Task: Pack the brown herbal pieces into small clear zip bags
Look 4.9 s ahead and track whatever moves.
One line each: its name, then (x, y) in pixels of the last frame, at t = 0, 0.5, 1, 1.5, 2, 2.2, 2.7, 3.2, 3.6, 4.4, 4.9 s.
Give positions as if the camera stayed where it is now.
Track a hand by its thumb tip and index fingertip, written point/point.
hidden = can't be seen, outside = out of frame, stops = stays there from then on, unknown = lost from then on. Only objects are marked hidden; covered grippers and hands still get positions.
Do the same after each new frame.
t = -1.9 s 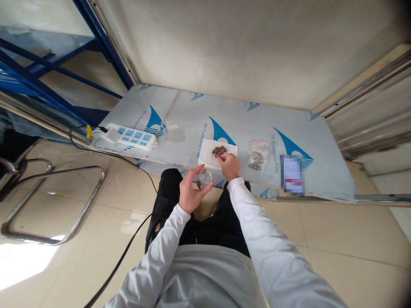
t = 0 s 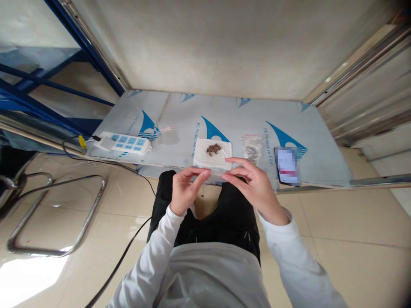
small clear zip bag: (216, 176) (213, 179) (210, 177) (211, 175) (211, 180) (210, 177) (244, 163) (252, 155) stops
small clear zip bag: hidden hidden hidden hidden hidden hidden hidden hidden (167, 136) (199, 169) (207, 184)
left hand: (209, 174)/(209, 173) (211, 174)/(210, 173) (203, 171)/(202, 173) (200, 169)/(200, 171) (206, 172)/(206, 173) (200, 169)/(201, 172) (190, 157)/(195, 159) (189, 161)/(192, 163) (176, 145)/(172, 141) (202, 180)/(203, 176) (208, 179)/(209, 184)
right hand: (224, 176)/(224, 161) (213, 172)/(213, 175) (216, 174)/(218, 175) (232, 163)/(222, 158) (220, 173)/(209, 174) (233, 170)/(217, 174) (252, 156)/(247, 158) (251, 156)/(256, 147) (227, 175)/(227, 166) (207, 161)/(201, 159) (214, 196)/(209, 183)

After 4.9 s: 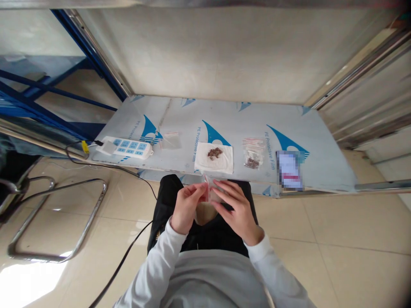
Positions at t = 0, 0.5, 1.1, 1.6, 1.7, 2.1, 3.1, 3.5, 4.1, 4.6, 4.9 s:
small clear zip bag: (208, 189) (211, 200) (214, 206) (203, 202) (202, 203) (200, 200) (205, 189) (200, 187) (198, 188) (202, 188) (200, 193)
left hand: (209, 185)/(210, 188) (213, 202)/(211, 206) (222, 213)/(223, 190) (212, 206)/(207, 189) (212, 207)/(207, 190) (210, 203)/(205, 188) (215, 191)/(212, 175) (210, 189)/(204, 174) (208, 189)/(202, 174) (212, 190)/(207, 175) (210, 193)/(205, 178)
right hand: (216, 201)/(210, 188) (217, 201)/(213, 198) (218, 201)/(212, 204) (212, 160)/(213, 159) (209, 159)/(212, 158) (211, 160)/(212, 160) (210, 185)/(206, 185) (215, 168)/(213, 167) (215, 164)/(214, 163) (219, 165)/(216, 164) (221, 152)/(218, 150)

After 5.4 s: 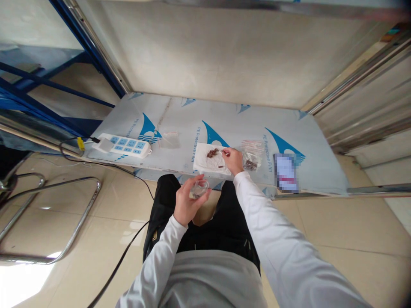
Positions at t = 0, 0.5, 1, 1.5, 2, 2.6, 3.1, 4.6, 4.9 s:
small clear zip bag: (199, 188) (202, 192) (200, 194) (204, 186) (211, 188) (209, 182) (206, 185) (208, 202) (211, 200)
left hand: (208, 191)/(203, 177) (214, 193)/(209, 177) (212, 195)/(208, 179) (214, 196)/(205, 172) (202, 188)/(205, 192) (205, 179)/(206, 175) (205, 175)/(205, 176) (210, 197)/(216, 194) (207, 194)/(211, 194)
right hand: (223, 153)/(221, 151) (209, 190)/(205, 185) (206, 194)/(203, 191) (214, 182)/(214, 182) (227, 169)/(225, 170) (220, 174)/(220, 174) (209, 178)/(208, 178) (209, 197)/(209, 195) (210, 192)/(211, 194)

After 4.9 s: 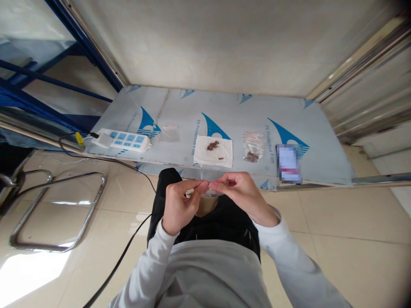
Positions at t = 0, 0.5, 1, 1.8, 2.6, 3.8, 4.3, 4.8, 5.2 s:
small clear zip bag: (209, 191) (214, 188) (218, 191) (252, 147) (253, 144) stops
small clear zip bag: hidden hidden hidden hidden hidden (166, 135) (199, 172) (203, 185) (206, 203)
left hand: (207, 185)/(211, 185) (208, 183)/(211, 185) (212, 178)/(215, 178) (184, 167)/(185, 166) (165, 142)/(162, 141) (159, 135)/(158, 134) (192, 177)/(187, 182) (203, 187)/(204, 186) (208, 196)/(207, 200)
right hand: (210, 183)/(210, 186) (221, 183)/(222, 187) (225, 187)/(217, 182) (250, 151)/(255, 141) (235, 169)/(240, 158) (204, 175)/(204, 167) (210, 163)/(200, 163) (207, 197)/(201, 181) (207, 202)/(200, 197)

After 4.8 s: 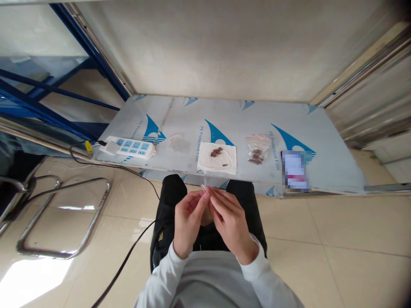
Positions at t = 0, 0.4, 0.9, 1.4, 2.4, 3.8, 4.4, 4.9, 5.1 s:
small clear zip bag: (207, 193) (209, 211) (210, 209) (210, 215) (201, 195) (199, 192) (198, 198) stops
left hand: (206, 196)/(207, 194) (212, 205)/(210, 209) (210, 210)/(210, 212) (216, 220)/(217, 198) (209, 197)/(203, 184) (206, 195)/(201, 183) (206, 198)/(201, 186) (206, 196)/(202, 184) (209, 196)/(205, 184)
right hand: (210, 205)/(204, 189) (211, 211)/(204, 206) (214, 211)/(208, 209) (215, 212)/(213, 223) (224, 164)/(223, 164) (211, 174)/(205, 168) (218, 159)/(216, 157) (209, 186)/(205, 183) (204, 198)/(199, 198)

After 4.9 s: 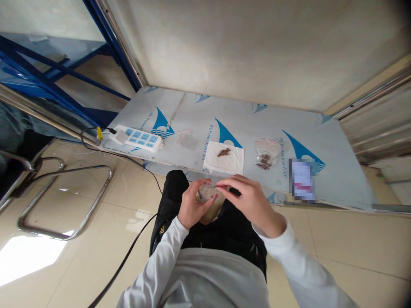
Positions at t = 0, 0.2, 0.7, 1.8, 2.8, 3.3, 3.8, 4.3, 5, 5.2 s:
small clear zip bag: (207, 192) (207, 194) (203, 196) (201, 194) (205, 196) (215, 191) (224, 191) (225, 193) (229, 184) (229, 186)
left hand: (214, 196)/(210, 183) (216, 196)/(213, 183) (210, 197)/(206, 184) (210, 196)/(206, 183) (217, 201)/(213, 186) (213, 197)/(210, 184) (210, 199)/(215, 204) (220, 192)/(221, 190) (231, 175)/(228, 176) (234, 170)/(230, 172)
right hand: (219, 185)/(214, 183) (213, 197)/(208, 197) (227, 154)/(225, 154) (221, 156)/(224, 156) (217, 198)/(212, 198) (230, 186)/(224, 186) (247, 176)/(239, 176) (232, 197)/(233, 189) (232, 175)/(228, 177) (232, 171)/(229, 174)

